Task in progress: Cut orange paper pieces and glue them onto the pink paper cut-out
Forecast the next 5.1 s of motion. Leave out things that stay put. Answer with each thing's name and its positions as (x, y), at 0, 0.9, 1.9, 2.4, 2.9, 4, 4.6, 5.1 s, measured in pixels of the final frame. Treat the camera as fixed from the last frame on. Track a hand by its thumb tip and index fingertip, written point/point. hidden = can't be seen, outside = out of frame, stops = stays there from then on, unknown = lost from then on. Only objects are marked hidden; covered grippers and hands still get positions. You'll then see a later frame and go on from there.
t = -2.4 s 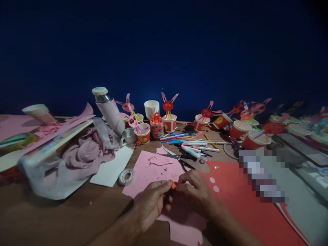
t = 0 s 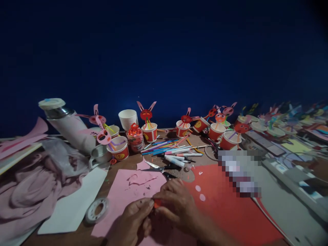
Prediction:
small orange paper circle: (156, 204) (149, 198) (144, 197) (139, 193) (139, 190) (139, 193) stops
black-handled scissors: (161, 169) (161, 169) (161, 169) (163, 171) (158, 176) (155, 177) stops
left hand: (155, 201)/(151, 213) (150, 196)/(150, 202) (144, 197)/(145, 198) (139, 193)/(141, 195) (140, 189)/(140, 192) (138, 192)/(141, 196) (137, 190)/(142, 196) (135, 190)/(140, 195)
right hand: (156, 210)/(152, 200) (179, 170)/(176, 168) (173, 176)/(172, 181) (173, 177)/(173, 181) (171, 182)/(169, 187) (187, 166)/(187, 164) (180, 168)/(179, 166) (177, 164)/(175, 164)

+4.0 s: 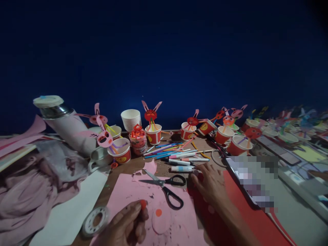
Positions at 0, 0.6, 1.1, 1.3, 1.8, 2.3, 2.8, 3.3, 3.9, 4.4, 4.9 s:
small orange paper circle: (143, 204) (143, 205) (142, 204) (141, 201) (141, 199) (145, 196) (146, 197) (148, 199) stops
white and blue glue tube: (181, 169) (181, 169) (181, 169) (177, 167) (166, 192) (165, 204) (163, 206) (164, 210) stops
left hand: (143, 204)/(145, 207) (141, 202)/(146, 207) (140, 202)/(144, 207) (139, 200)/(144, 203) (140, 199)/(143, 199) (142, 204)/(147, 195) (144, 209)/(151, 196) (147, 211)/(155, 198) (143, 211)/(156, 199) (144, 212)/(155, 203) (145, 212)/(156, 203)
right hand: (194, 173)/(194, 170) (188, 175)/(186, 172) (183, 169)/(181, 169) (183, 169)/(180, 168) (167, 199)/(163, 189) (167, 207)/(161, 197) (166, 211)/(157, 201) (166, 212)/(156, 204) (165, 214)/(158, 203) stops

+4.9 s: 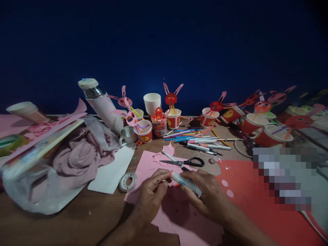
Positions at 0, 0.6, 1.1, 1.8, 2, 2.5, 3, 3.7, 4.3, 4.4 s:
left hand: (168, 182)/(177, 177) (167, 182)/(177, 178) (169, 183)/(174, 174) (167, 174)/(170, 172) (167, 176)/(171, 174) (170, 182)/(176, 178) (169, 182)/(177, 175) (168, 182)/(179, 177) (168, 184)/(176, 173) (168, 183)/(177, 174)

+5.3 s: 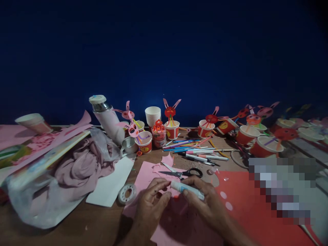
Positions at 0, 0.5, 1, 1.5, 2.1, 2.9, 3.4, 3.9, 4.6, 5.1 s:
small orange paper circle: hidden (167, 186) (168, 187) (178, 191) (168, 186) (169, 190) (170, 190) (169, 189) (167, 192) (170, 195)
white and blue glue tube: (187, 190) (194, 184) (183, 186) (175, 193) (167, 192) (167, 196) (168, 195) (168, 194) (169, 194) (166, 193)
left hand: (170, 192)/(173, 186) (167, 188)/(166, 186) (166, 192)/(170, 188) (177, 207)/(179, 191) (168, 196)/(170, 186) (167, 198)/(174, 191) (168, 198)/(172, 190) (168, 198)/(170, 189) (168, 199)/(168, 191) (167, 201)/(173, 198)
right hand: (186, 191)/(182, 191) (191, 188)/(185, 183) (185, 191)/(177, 182) (177, 202)/(173, 189) (175, 204)/(171, 216) (179, 196)/(167, 223) (178, 198)/(168, 207) (175, 206)/(174, 209) (183, 200)/(175, 223) (175, 204)/(171, 213)

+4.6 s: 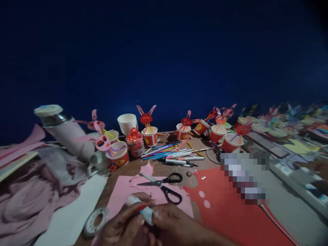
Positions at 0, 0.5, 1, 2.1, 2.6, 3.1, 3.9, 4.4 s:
small orange paper circle: (142, 207) (140, 212) hidden (141, 211) (142, 208) (143, 205) (144, 193) (152, 200)
white and blue glue tube: (142, 209) (142, 207) (143, 208) (142, 207) (143, 206) (169, 183) (166, 164) (166, 164)
left hand: (142, 215)/(143, 206) (139, 219)/(145, 213) (138, 218)/(146, 215) (140, 216)/(147, 214) (143, 219)/(146, 217) (139, 210)/(142, 201) (141, 206)/(147, 195) (150, 215)/(156, 205)
right hand: (156, 213)/(149, 242) (149, 220)/(146, 231) (148, 223)/(149, 226) (149, 220)/(152, 224) (150, 219)/(142, 219) (168, 189)/(165, 188) (168, 169)/(167, 160) (165, 197)/(158, 200)

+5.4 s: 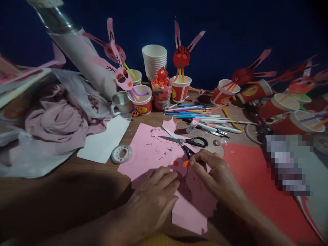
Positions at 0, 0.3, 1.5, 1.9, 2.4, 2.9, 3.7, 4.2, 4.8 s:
left hand: (176, 197)/(186, 187) (181, 204)/(185, 184) (179, 199)/(180, 185) (179, 202)/(181, 185) (181, 201)/(183, 181) (182, 201)/(183, 179) (181, 200)/(183, 176) stops
right hand: (193, 161)/(193, 169) (189, 165)/(189, 171) (185, 161)/(187, 167) (186, 161)/(188, 167) (185, 160)/(188, 167) (198, 162)/(195, 163) (188, 171)/(184, 167) (189, 173)/(184, 167) (196, 168)/(189, 164)

